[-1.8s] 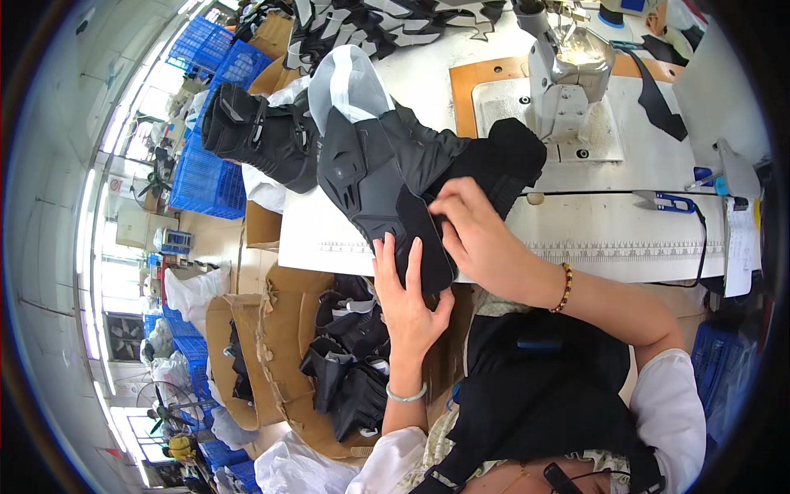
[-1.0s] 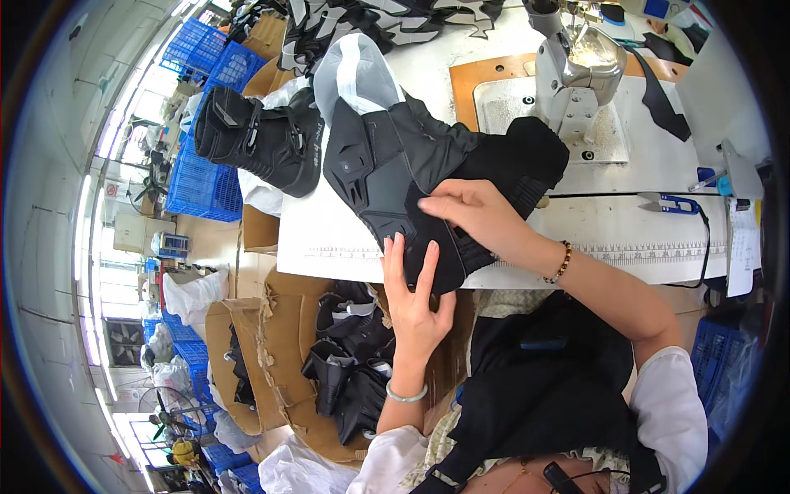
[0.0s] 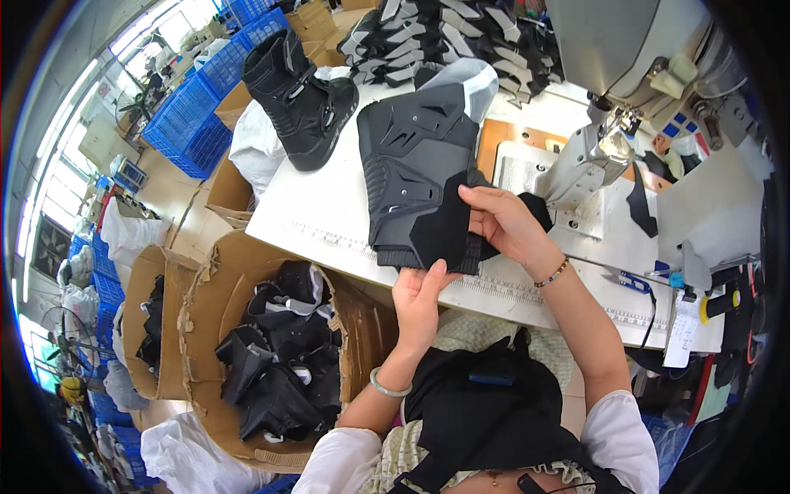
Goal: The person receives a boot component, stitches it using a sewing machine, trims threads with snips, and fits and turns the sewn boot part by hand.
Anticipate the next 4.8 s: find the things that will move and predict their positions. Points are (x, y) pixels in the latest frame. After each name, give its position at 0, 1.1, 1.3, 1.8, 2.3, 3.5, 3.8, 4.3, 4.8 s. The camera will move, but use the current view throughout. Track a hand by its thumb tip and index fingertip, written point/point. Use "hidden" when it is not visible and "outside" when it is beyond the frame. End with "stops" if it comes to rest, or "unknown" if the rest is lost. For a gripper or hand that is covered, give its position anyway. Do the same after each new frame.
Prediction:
black boot upper with white lining: (426, 167) (457, 62) (492, 98) (581, 83) (604, 91) (547, 132) (548, 137) (549, 145) (549, 136)
left hand: (438, 262)/(441, 247) (489, 109)/(493, 94) (513, 96)/(513, 84) (501, 89)/(510, 80) (504, 79)/(520, 77) (534, 149)/(550, 158) (543, 169)/(553, 163) (533, 238)/(536, 237) (523, 177)/(563, 148)
right hand: (465, 188)/(459, 197) (642, 173)/(630, 166) (616, 125)/(605, 120) (571, 115)/(584, 119) (609, 123)/(619, 112) (619, 151)/(620, 132) (617, 154)/(617, 133) (635, 172)/(638, 155) (574, 184)/(568, 187)

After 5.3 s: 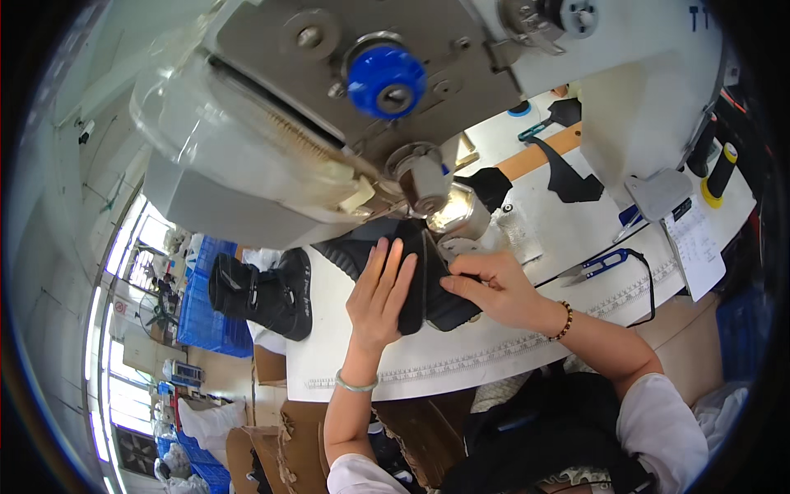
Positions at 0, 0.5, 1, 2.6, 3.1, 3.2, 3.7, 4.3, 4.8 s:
black boot upper with white lining: (395, 253) (408, 253) (416, 260) (407, 260) (412, 262) (409, 259) (415, 267) stops
left hand: (408, 284)/(409, 250) (410, 265)/(408, 235) (399, 263)/(396, 234) (426, 277)/(428, 253) (429, 279)/(430, 251) (431, 281)/(433, 252) (408, 280)/(403, 248) (417, 276)/(419, 247) (411, 277)/(408, 252)
right hand: (447, 279)/(460, 285) (454, 172)/(457, 160) (469, 172)/(458, 153) (483, 200)/(474, 192) (489, 206)/(488, 190) (483, 228)/(494, 205) (449, 253)/(462, 266) (458, 251)/(459, 261) (445, 253)/(462, 265)

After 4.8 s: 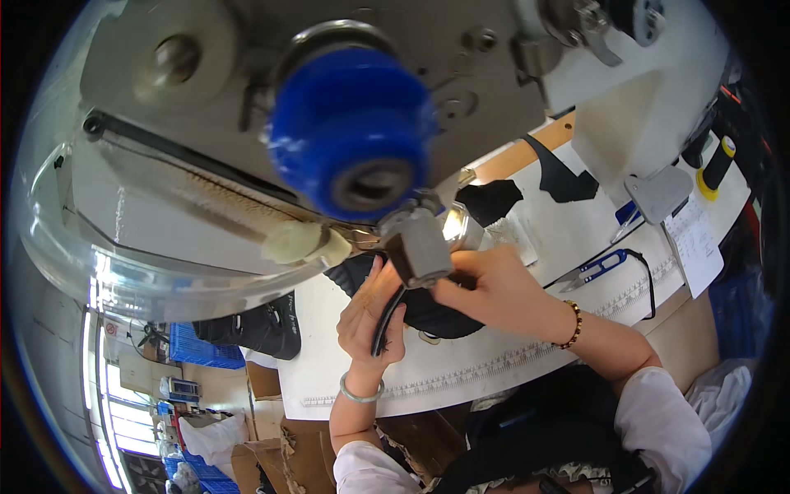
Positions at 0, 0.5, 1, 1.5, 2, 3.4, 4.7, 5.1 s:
black boot upper with white lining: (401, 290) (398, 278) (392, 279) (392, 275) (390, 277) (385, 274) (388, 268) (391, 269)
left hand: (400, 302)/(394, 277) (387, 297)/(385, 276) (413, 307)/(414, 272) (429, 314)/(419, 274) (444, 305)/(421, 274) (427, 320)/(423, 271) (417, 321)/(414, 272) (424, 328)/(421, 281)
right hand: (437, 277)/(454, 285) (433, 259)/(441, 279) (437, 257)/(455, 279) (435, 258)/(446, 276) (453, 243)/(464, 262) (456, 185)/(456, 210) (466, 194)/(459, 187) (457, 210)/(452, 198)

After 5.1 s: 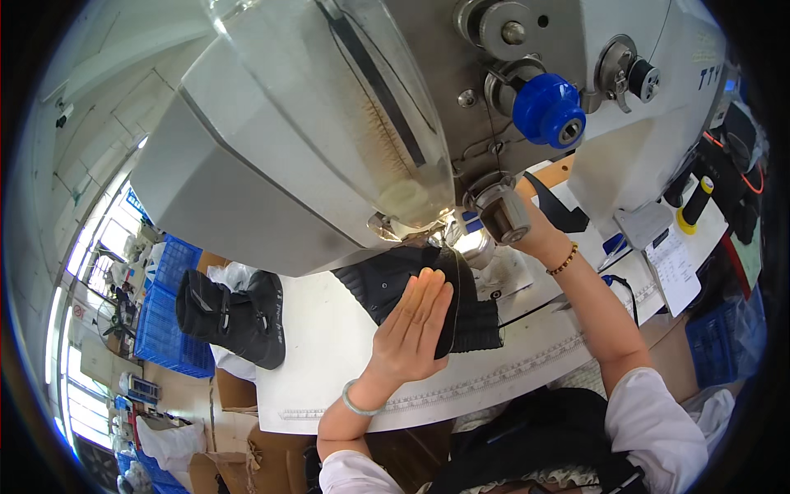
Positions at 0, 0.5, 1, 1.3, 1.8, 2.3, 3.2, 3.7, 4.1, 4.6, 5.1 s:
left hand: (435, 334)/(442, 284) (431, 324)/(442, 281) (429, 326)/(441, 282) (432, 328)/(441, 283) (425, 323)/(437, 278) (427, 324)/(437, 282) (422, 312)/(433, 279) (411, 307)/(430, 272) (418, 304)/(435, 277) (408, 304)/(429, 271) (417, 303)/(416, 274)

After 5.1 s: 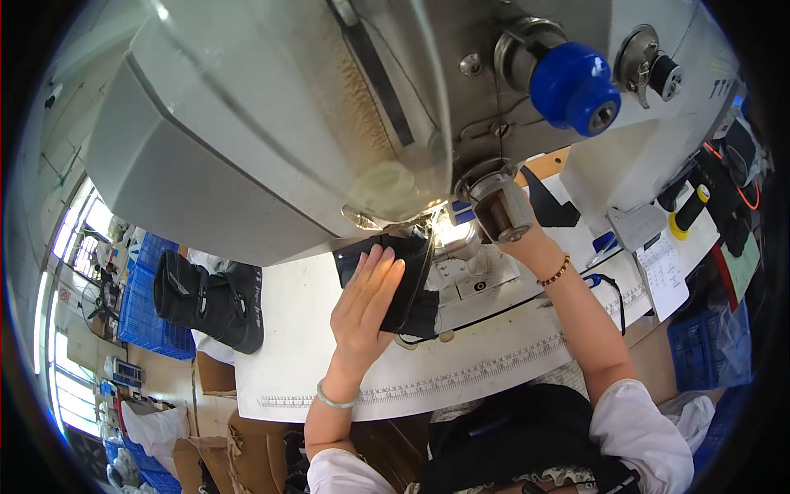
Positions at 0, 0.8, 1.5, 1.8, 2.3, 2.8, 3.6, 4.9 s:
black boot upper with white lining: (383, 259) (376, 266) (358, 241) (347, 240) (343, 248) (351, 241) (345, 241) (349, 260)
left hand: (398, 293)/(398, 263) (399, 325)/(413, 271) (404, 355)/(432, 323) (385, 323)/(394, 302) (383, 350)/(380, 337) (426, 343)/(427, 327) (390, 338)/(400, 313) (386, 323)/(410, 309)
right hand: (474, 209)/(459, 196) (461, 201)/(455, 193) (472, 322)/(431, 313) (450, 298)/(412, 292) (481, 289)/(441, 289) (478, 290)/(438, 288) (474, 299)/(432, 296) (429, 305)/(439, 326)

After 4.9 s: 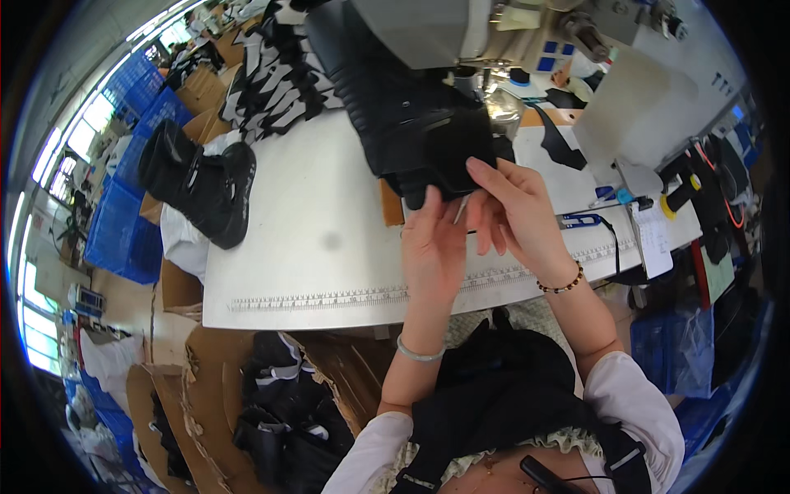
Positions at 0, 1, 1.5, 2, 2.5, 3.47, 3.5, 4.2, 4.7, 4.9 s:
black boot upper with white lining: (401, 111) (413, 111) (412, 111) (403, 107) (381, 104) (391, 101) (393, 99) (409, 110) (422, 121) (417, 125)
left hand: (417, 192)/(444, 181) (482, 195)/(485, 176) (483, 195)/(483, 176) (458, 192)/(464, 173) (394, 177)/(417, 171) (420, 208)/(410, 155) (418, 209)/(409, 156) (425, 190)/(417, 155) (417, 167)/(414, 150) (432, 168)/(424, 147)
right hand: (481, 161)/(480, 192) (515, 141)/(459, 141) (514, 142)/(463, 142) (515, 144)/(464, 146) (504, 150)/(495, 192) (518, 168)/(494, 229) (515, 171)/(490, 231) (494, 180)/(483, 172) (495, 170)/(482, 173) (491, 160)/(480, 166)

